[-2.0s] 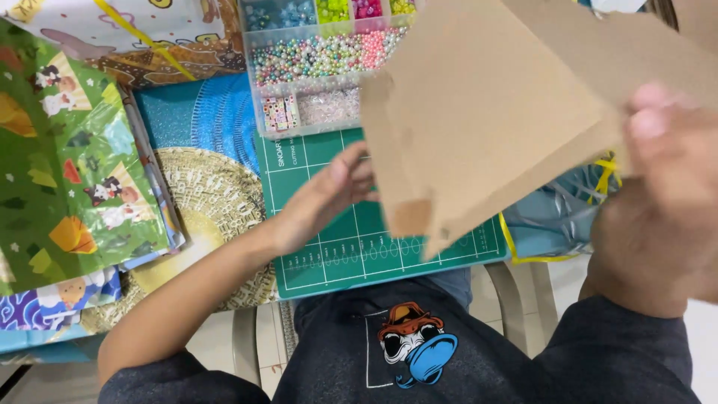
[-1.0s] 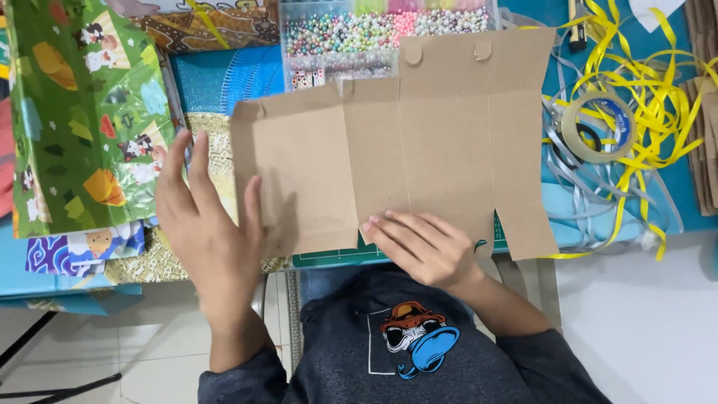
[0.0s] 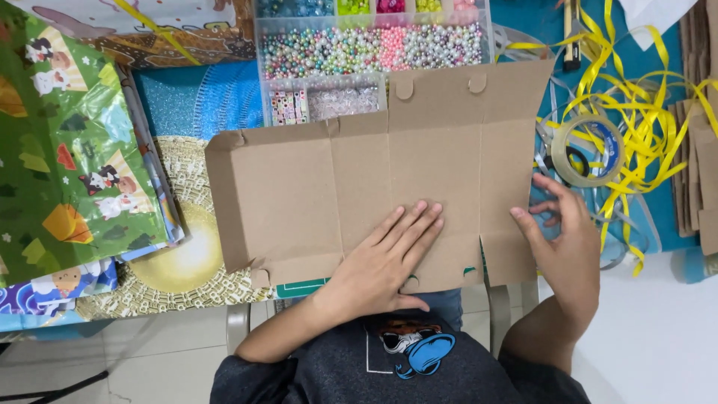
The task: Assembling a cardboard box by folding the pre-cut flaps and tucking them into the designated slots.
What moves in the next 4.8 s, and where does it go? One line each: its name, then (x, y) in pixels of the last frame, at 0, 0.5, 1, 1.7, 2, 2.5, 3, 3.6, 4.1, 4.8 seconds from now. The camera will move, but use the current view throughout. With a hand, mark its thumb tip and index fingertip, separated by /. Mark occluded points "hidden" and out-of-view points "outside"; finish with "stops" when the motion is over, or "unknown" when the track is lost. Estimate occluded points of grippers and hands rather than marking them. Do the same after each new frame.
brown pre-cut cardboard box: (384, 182) (379, 188) (381, 194) (336, 203) (347, 211) (378, 202) (365, 199) (359, 194) (358, 201) (366, 191)
bunch of small clear bead bags: hidden hidden hidden (437, 155) (480, 154) hidden hidden hidden (521, 176) (521, 176)
left hand: (431, 313)/(442, 221) (439, 330)/(440, 222) (434, 312)/(448, 228) (403, 309)/(395, 281) (430, 339)/(424, 247) (455, 319)/(468, 250) (415, 298)/(418, 259) (398, 240)/(388, 233) (391, 225)/(393, 214) (450, 273)/(450, 239)
right hand: (516, 211)/(536, 178) (537, 225)/(537, 178) (587, 240)/(522, 192) (398, 204)/(394, 166) (443, 196)/(443, 161) (577, 236)/(551, 160) (525, 224)/(538, 169) (501, 232)/(515, 218) (502, 219)/(515, 203) (469, 241)/(489, 203)

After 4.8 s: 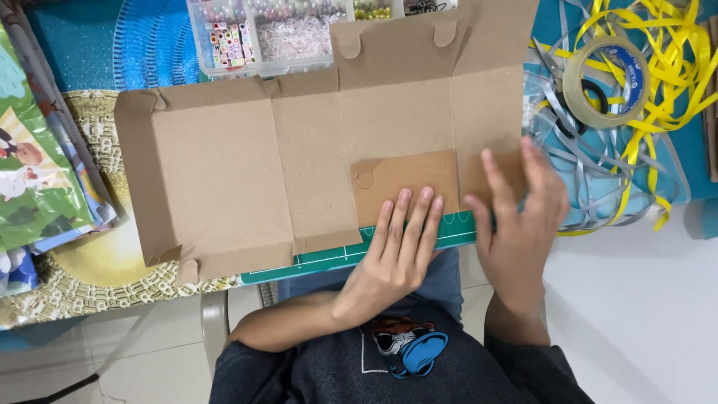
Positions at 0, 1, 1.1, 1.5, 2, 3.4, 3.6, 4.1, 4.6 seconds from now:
left hand: (443, 241)/(441, 199) (430, 236)/(456, 203) (436, 237)/(452, 204) (449, 254)/(433, 201) (401, 256)/(381, 230) (369, 252)/(361, 223) (355, 264)/(358, 226) (276, 244)/(260, 244) (255, 228)/(222, 229)
right hand: (465, 201)/(487, 153) (446, 293)/(498, 196) (450, 276)/(507, 184) (419, 288)/(434, 197) (398, 303)/(393, 213) (385, 256)/(377, 215) (380, 273)/(362, 222) (372, 270)/(358, 222) (371, 264)/(358, 222)

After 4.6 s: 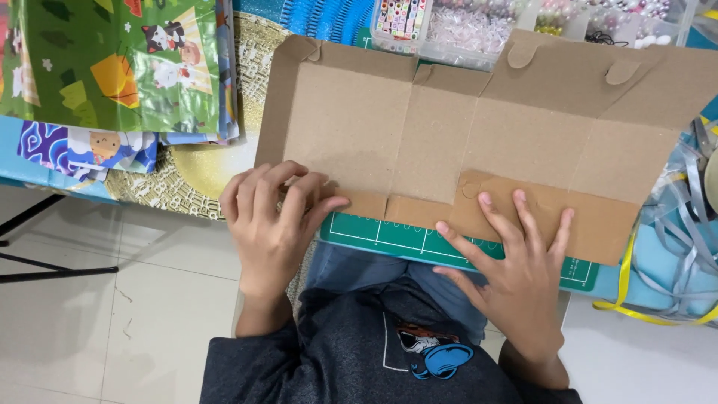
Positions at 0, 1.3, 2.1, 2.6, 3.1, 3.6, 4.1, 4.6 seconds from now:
brown pre-cut cardboard box: (460, 151) (465, 148) (466, 147) (468, 151) (469, 155) (466, 154) (475, 159) (477, 160)
left hand: (350, 194)/(321, 184) (298, 174)/(242, 148) (310, 112)/(298, 59) (310, 103)/(285, 51) (317, 140)/(282, 104) (294, 193)/(264, 135) (332, 179)/(310, 131) (297, 136)/(325, 91)
right hand: (434, 268)/(441, 224) (434, 267)/(441, 222) (433, 265)/(439, 221) (433, 267)/(441, 224) (437, 273)/(443, 229) (438, 271)/(444, 228) (442, 274)/(447, 232) (447, 276)/(450, 235)

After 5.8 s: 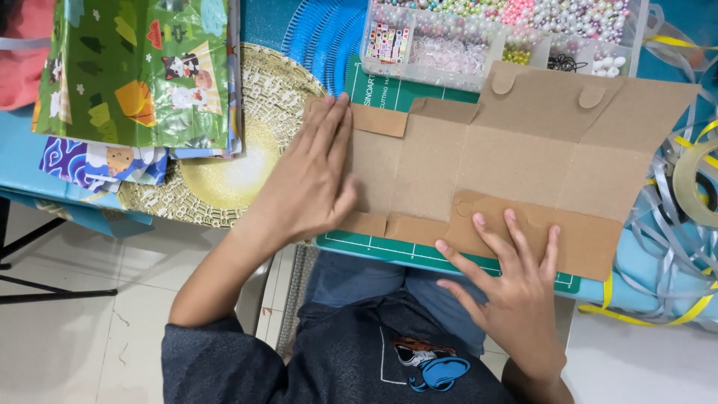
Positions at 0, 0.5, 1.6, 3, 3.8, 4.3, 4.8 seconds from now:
brown pre-cut cardboard box: (462, 174) (463, 174) (461, 179) (460, 191) (451, 193) (444, 191) (417, 183)
left hand: (362, 189)/(350, 110) (450, 220)/(375, 115) (459, 221)/(411, 127) (481, 224)/(469, 144) (473, 225)/(489, 162) (472, 226)/(500, 177) (473, 230)/(494, 173)
right hand: (439, 283)/(440, 243) (426, 307)/(443, 232) (450, 188)/(461, 145) (491, 224)/(507, 166) (687, 187)/(627, 160) (600, 213)/(617, 200) (505, 244)/(549, 195)

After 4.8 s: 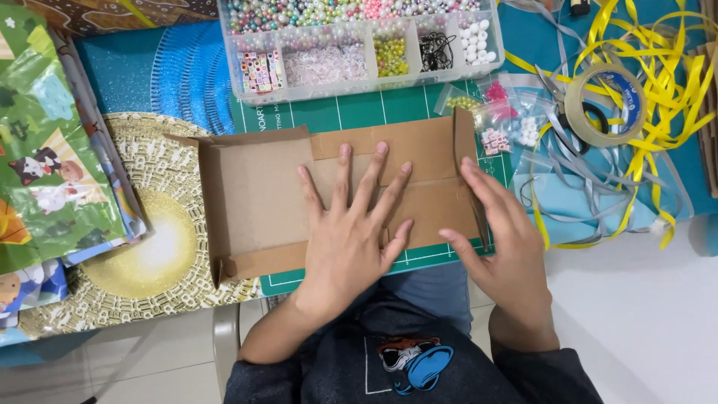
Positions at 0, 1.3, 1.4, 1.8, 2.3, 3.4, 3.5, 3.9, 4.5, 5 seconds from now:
brown pre-cut cardboard box: (342, 196) (343, 195) (344, 194) (340, 193) (343, 190) (344, 199) (345, 198) (355, 204) (393, 201) (386, 202)
left hand: (412, 222)/(410, 163) (396, 259)/(373, 201) (340, 256)/(327, 218) (263, 248)/(206, 202) (206, 217)/(218, 186) (216, 165)/(210, 132) (220, 160)/(212, 111) (238, 154)/(259, 135) (340, 127)/(338, 140) (297, 101)/(318, 131)
right hand: (442, 228)/(465, 169) (409, 238)/(422, 174) (409, 238)/(422, 173) (409, 236)/(420, 171) (409, 234)/(421, 170) (360, 250)/(417, 172) (360, 244)/(416, 174) (359, 246)/(412, 174) (368, 248)/(395, 187) (359, 255)/(338, 254)

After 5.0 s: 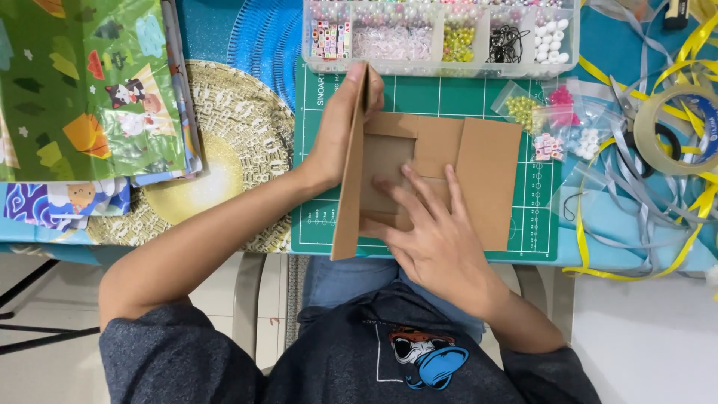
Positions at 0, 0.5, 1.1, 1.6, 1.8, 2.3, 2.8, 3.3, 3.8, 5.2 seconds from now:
brown pre-cut cardboard box: (424, 182) (434, 181) (435, 178) (434, 175) (432, 177) (431, 175) (432, 179) (437, 182) (410, 183) (408, 195)
left hand: (359, 71)/(372, 105) (420, 119)/(409, 108) (448, 204)/(434, 131) (446, 199)/(433, 131) (447, 199)/(431, 131) (442, 196)/(394, 128) (438, 293)/(367, 172) (357, 244)/(305, 203) (431, 232)/(408, 185) (435, 245)/(454, 218)
right hand: (385, 235)/(366, 229) (423, 252)/(398, 263) (467, 218)/(480, 167) (410, 252)/(445, 153) (415, 205)/(452, 117) (426, 277)/(468, 188) (477, 272)/(547, 200) (531, 251)/(578, 196) (576, 255)/(610, 223) (588, 226)/(616, 199)

